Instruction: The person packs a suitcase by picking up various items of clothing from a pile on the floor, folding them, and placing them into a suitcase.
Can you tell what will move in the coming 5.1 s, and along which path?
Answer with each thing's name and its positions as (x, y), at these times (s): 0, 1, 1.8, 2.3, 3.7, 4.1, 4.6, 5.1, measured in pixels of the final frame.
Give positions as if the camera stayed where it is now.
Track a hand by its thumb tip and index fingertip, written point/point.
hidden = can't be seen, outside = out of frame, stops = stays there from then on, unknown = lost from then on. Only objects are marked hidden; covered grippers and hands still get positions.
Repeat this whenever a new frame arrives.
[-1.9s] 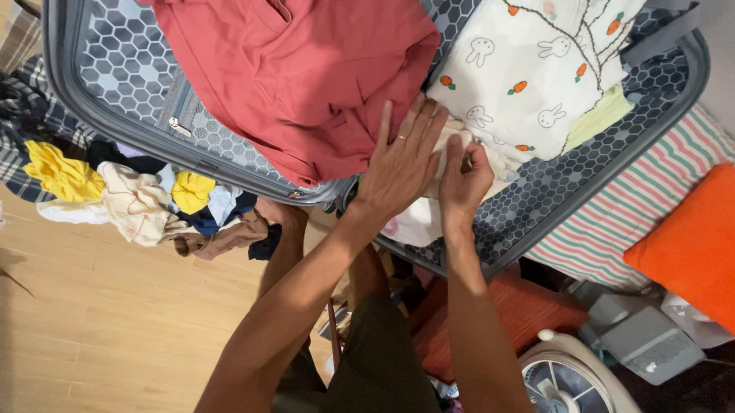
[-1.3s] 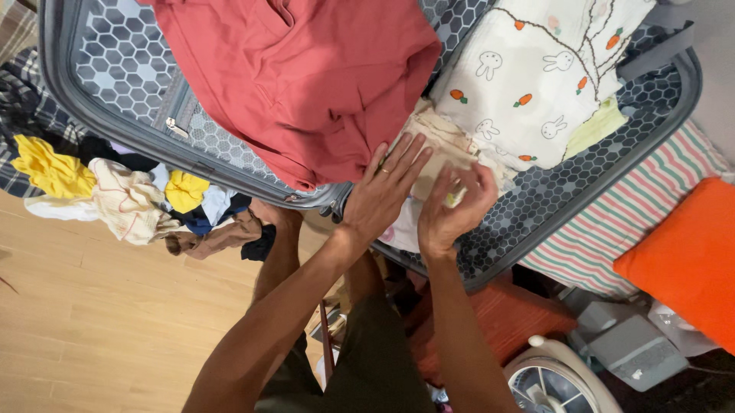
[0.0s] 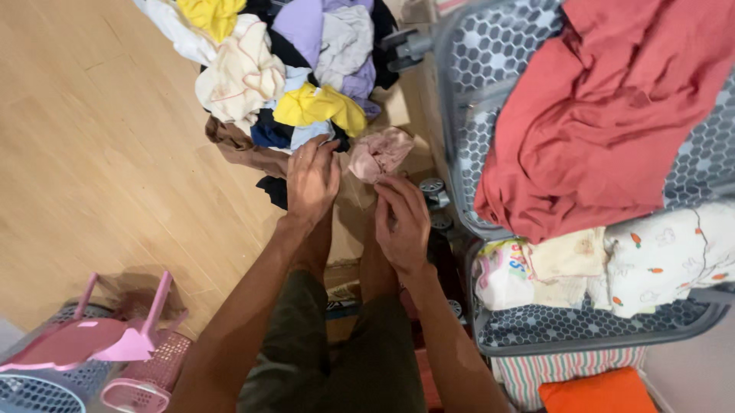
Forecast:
cream washcloth with bear print: hidden (261, 84) (419, 218) (485, 198) (505, 240) (507, 218) (507, 221) (505, 212)
left hand: (336, 160)/(337, 144) (256, 137)/(255, 135) (406, 168)/(414, 155) (504, 200)/(503, 205) (494, 164)/(512, 180) (540, 191)/(511, 182) (528, 202)/(511, 195) (548, 189)/(536, 163)
right hand: (381, 196)/(379, 186) (278, 163)/(275, 120) (463, 235)/(455, 212) (551, 255)/(552, 236) (596, 333)/(620, 315) (574, 273)/(592, 268) (578, 272)/(565, 269) (555, 269)/(564, 257)

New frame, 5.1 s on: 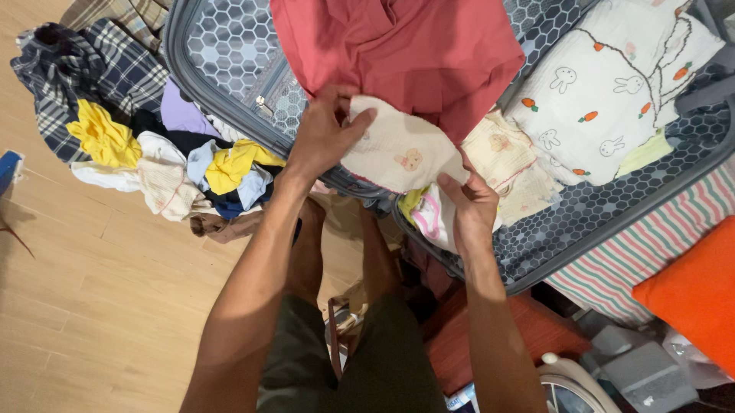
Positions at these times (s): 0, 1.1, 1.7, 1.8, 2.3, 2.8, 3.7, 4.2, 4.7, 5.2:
cream washcloth with bear print: (402, 149) (459, 182) (480, 158) (480, 158) (481, 149) (456, 155) stops
cream washcloth with pink trim: (170, 189) (170, 189) (170, 189) (170, 189) (170, 189) (170, 189) (142, 194) (140, 221) (208, 160) (288, 34)
left hand: (371, 113)/(351, 96) (429, 165)/(415, 164) (484, 190)/(500, 151) (483, 186)/(504, 151) (473, 188)/(484, 160) (193, 214)/(188, 205) (131, 217)/(121, 219) (112, 272)/(85, 260) (127, 219)/(146, 190) (221, 137)/(225, 117)
right hand: (445, 178)/(448, 163) (499, 195)/(511, 189) (499, 180)/(517, 164) (499, 175)/(513, 157) (485, 178)/(505, 157) (236, 226)/(226, 205) (139, 243)/(139, 230) (94, 221)/(116, 209) (148, 256)/(148, 182) (321, 147)/(333, 122)

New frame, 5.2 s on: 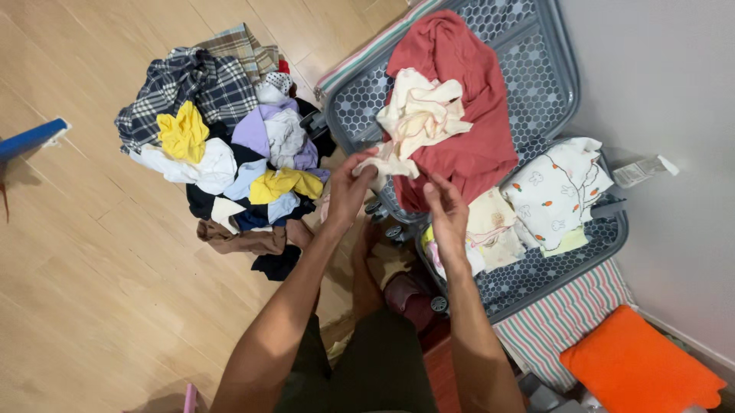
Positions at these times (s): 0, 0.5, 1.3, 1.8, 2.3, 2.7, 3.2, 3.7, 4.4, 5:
small cream washcloth: (388, 164) (420, 214) (574, 315) (532, 308) (534, 333) (556, 332) (551, 332) (523, 251) (528, 217) (544, 218)
left hand: (373, 167)/(378, 158) (393, 205)/(408, 204) (521, 302)/(525, 280) (464, 259)/(476, 252) (458, 314)/(481, 290) (471, 295)/(460, 281) (510, 275)/(509, 262) (493, 235)/(485, 212) (462, 186)/(452, 178) (415, 103)/(414, 108)
right hand: (428, 187)/(431, 176) (434, 208)/(430, 194) (604, 287)/(536, 263) (507, 329)/(539, 294) (513, 339)/(543, 313) (574, 335)/(576, 335) (545, 318)/(545, 305) (525, 255)/(539, 238) (502, 221)/(519, 205) (477, 218)/(477, 209)

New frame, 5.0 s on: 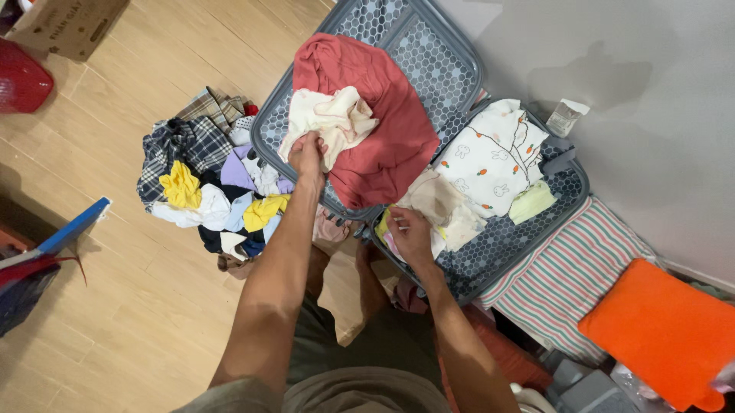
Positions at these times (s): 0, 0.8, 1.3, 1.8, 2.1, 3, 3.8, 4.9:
cream washcloth with small print: (316, 120) (365, 213) (367, 217) (396, 219) (421, 236) (436, 197) (450, 190) (443, 201)
left hand: (315, 131)/(316, 135) (315, 254)/(341, 223) (315, 215)/(296, 179) (347, 228)/(349, 211) (385, 229)/(377, 227) (410, 205)/(402, 209) (437, 184)/(431, 179) (426, 193)/(409, 197)
right hand: (389, 219)/(391, 209) (389, 194)/(381, 171) (423, 196)/(432, 186) (438, 241)/(442, 234) (466, 226)/(469, 223) (424, 209)/(427, 194) (425, 218)/(441, 198) (459, 196)/(462, 195)

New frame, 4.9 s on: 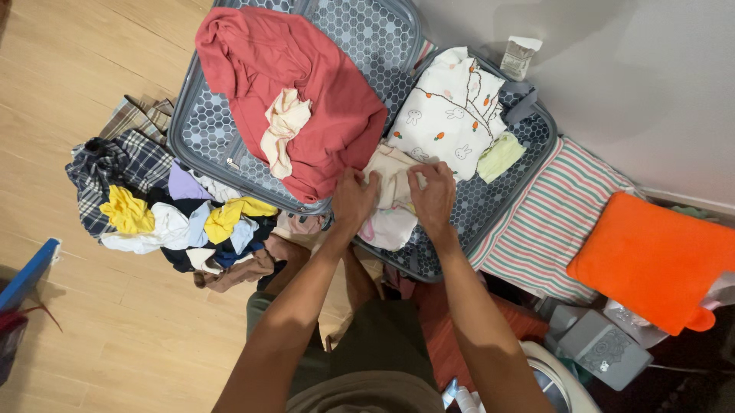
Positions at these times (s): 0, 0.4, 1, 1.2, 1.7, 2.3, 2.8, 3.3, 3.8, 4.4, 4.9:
cream washcloth with small print: (393, 181) (394, 185) (431, 209) (449, 223) (428, 199) (432, 212) (414, 178) (395, 187) (392, 183) (392, 183) hidden
cream washcloth with pink trim: (284, 127) (284, 127) (284, 127) (284, 127) (284, 127) (284, 127) (284, 127) (284, 127) (292, 131) (341, 177) (359, 185)
left hand: (375, 175)/(360, 180) (359, 179)/(362, 191) (361, 203)/(384, 207) (402, 208)/(427, 213) (380, 192)/(388, 172) (374, 209)/(382, 195) (388, 186)/(390, 191) (387, 207)/(387, 217) (302, 164)/(279, 158) (326, 188)/(329, 169) (290, 178)/(333, 177)
right hand: (410, 173)/(413, 170) (427, 184)/(431, 186) (458, 231)/(459, 209) (465, 239)/(484, 231) (470, 218)/(474, 196) (471, 217)/(474, 208) (445, 170)/(449, 163) (385, 193)/(389, 168) (377, 195)/(380, 169) (371, 173)/(352, 174) (404, 166)/(399, 156)

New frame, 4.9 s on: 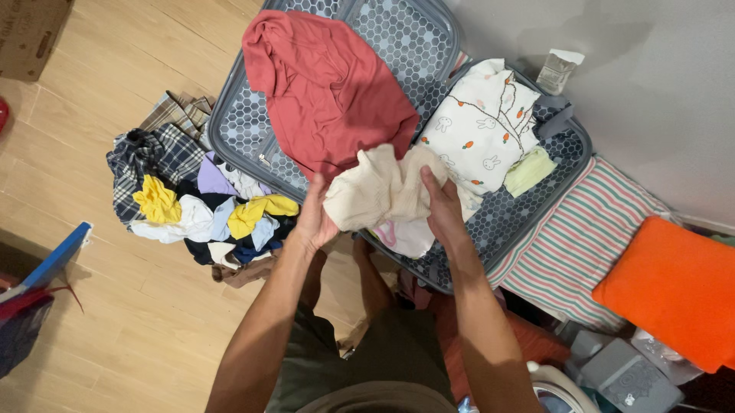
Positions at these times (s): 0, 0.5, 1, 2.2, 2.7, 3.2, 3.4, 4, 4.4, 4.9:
cream washcloth with pink trim: (381, 187) (399, 187) (402, 183) (417, 186) (416, 179) (392, 191) stops
off-white washcloth: (222, 252) (222, 252) (222, 252) (222, 252) (222, 252) (222, 252) (222, 252) (222, 252) (222, 252) (213, 275)
left hand: (319, 172)/(359, 175) (375, 177)/(381, 176) (351, 171)/(361, 156) (397, 195)/(398, 196) (387, 200)/(386, 195) (264, 244)/(274, 239) (231, 266)/(241, 259) (199, 281)/(209, 280) (196, 269)/(213, 272) (187, 278)/(182, 280)
right hand: (431, 168)/(424, 159) (426, 182)/(419, 176) (454, 181)/(443, 187) (403, 190)/(411, 162) (400, 178)/(410, 153) (256, 254)/(247, 233) (210, 271)/(197, 255) (184, 267)/(184, 253) (189, 266)/(189, 256) (176, 280)/(183, 268)

